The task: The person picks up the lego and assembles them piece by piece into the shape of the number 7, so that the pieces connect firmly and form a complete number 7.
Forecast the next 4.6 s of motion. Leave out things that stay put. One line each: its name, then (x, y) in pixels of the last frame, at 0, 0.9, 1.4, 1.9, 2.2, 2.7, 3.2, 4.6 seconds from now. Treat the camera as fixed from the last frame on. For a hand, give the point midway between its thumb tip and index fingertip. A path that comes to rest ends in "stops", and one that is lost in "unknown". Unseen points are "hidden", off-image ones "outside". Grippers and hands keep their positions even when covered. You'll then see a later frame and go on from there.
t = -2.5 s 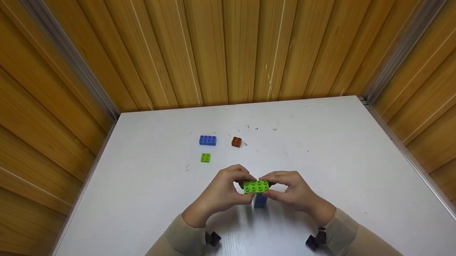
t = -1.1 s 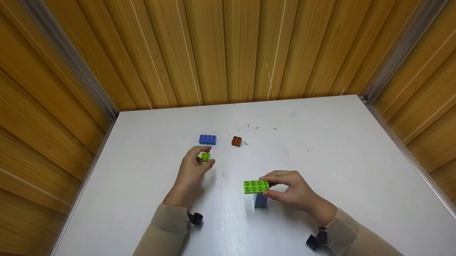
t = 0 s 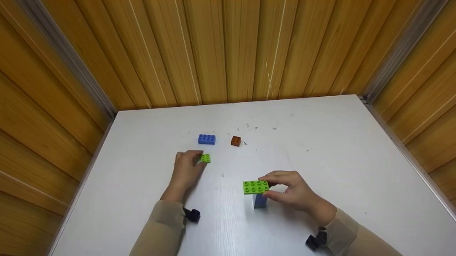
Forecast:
small lime green square lego plate: (205, 158) (215, 162) (226, 169) (237, 183) (240, 188) (237, 186) (238, 186) (231, 186)
left hand: (208, 160) (220, 165) (234, 173) (244, 187) (246, 192) stops
right hand: (265, 191) (264, 191) (265, 191) (265, 191) (265, 191) (265, 191) (265, 191) (243, 148)

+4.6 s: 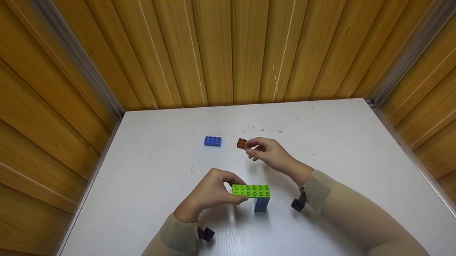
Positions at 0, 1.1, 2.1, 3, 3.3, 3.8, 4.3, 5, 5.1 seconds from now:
blue and green lego column with long lime plate: (260, 196) (255, 191) (253, 188) (252, 180) (254, 186) stops
small lime green square lego plate: (239, 190) (234, 187) (233, 183) (232, 176) (232, 179) (233, 182) hidden hidden hidden
light blue rectangular lego brick: (213, 142) (213, 140) (226, 130) (242, 151) (238, 166) (238, 172) stops
left hand: (251, 196) (245, 193) (244, 189) (244, 181) stops
right hand: (249, 151) (221, 142) (235, 135) (253, 156) (251, 170) (250, 177) stops

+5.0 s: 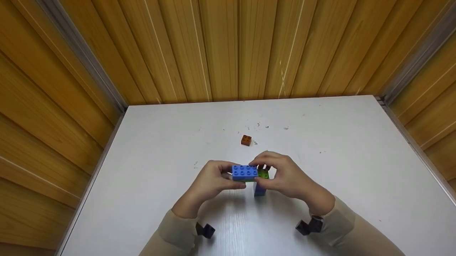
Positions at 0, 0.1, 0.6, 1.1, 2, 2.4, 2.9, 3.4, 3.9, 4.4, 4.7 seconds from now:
right hand: (256, 176) (256, 176) (255, 178) (253, 178) (254, 178) (255, 178) (255, 178) (265, 176) (264, 176) (262, 149) (257, 140)

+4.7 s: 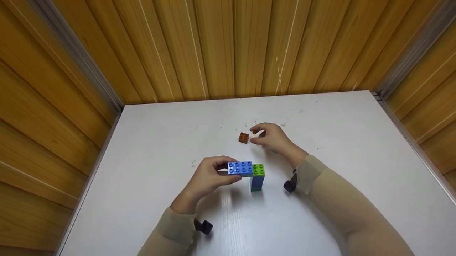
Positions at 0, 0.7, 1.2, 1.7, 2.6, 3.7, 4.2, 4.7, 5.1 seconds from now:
light blue rectangular lego brick: (240, 168) (240, 167) (240, 167) (240, 167) (241, 167) (241, 167) (241, 167) (240, 161) (242, 157)
brown square lego brick: (244, 138) (244, 138) (255, 131) (259, 136) (260, 164) (260, 167) (260, 167) (258, 161) (259, 155)
left hand: (245, 174) (244, 173) (244, 173) (245, 172) (244, 173) (245, 172) (239, 172) (236, 165) (235, 164)
right hand: (254, 138) (247, 140) (257, 134) (261, 139) (262, 168) (261, 172) (261, 172) (266, 165) (266, 159)

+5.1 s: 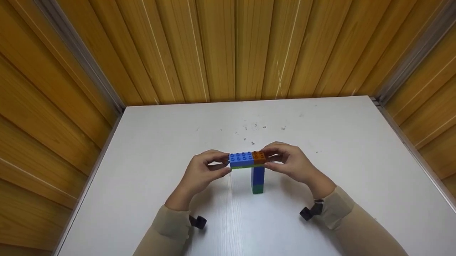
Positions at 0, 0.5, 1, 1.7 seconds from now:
blue and green lego column with long lime plate: (258, 177) (258, 173) (259, 167) (264, 165)
small lime green square lego plate: (237, 168) (236, 159) (238, 150) (243, 150)
light blue rectangular lego brick: (242, 159) (241, 152) (243, 144) (247, 144)
brown square lego brick: (259, 157) (257, 150) (259, 144) (261, 143)
left hand: (235, 166) (235, 160) (238, 152) (242, 153)
right hand: (266, 162) (266, 155) (267, 152) (271, 153)

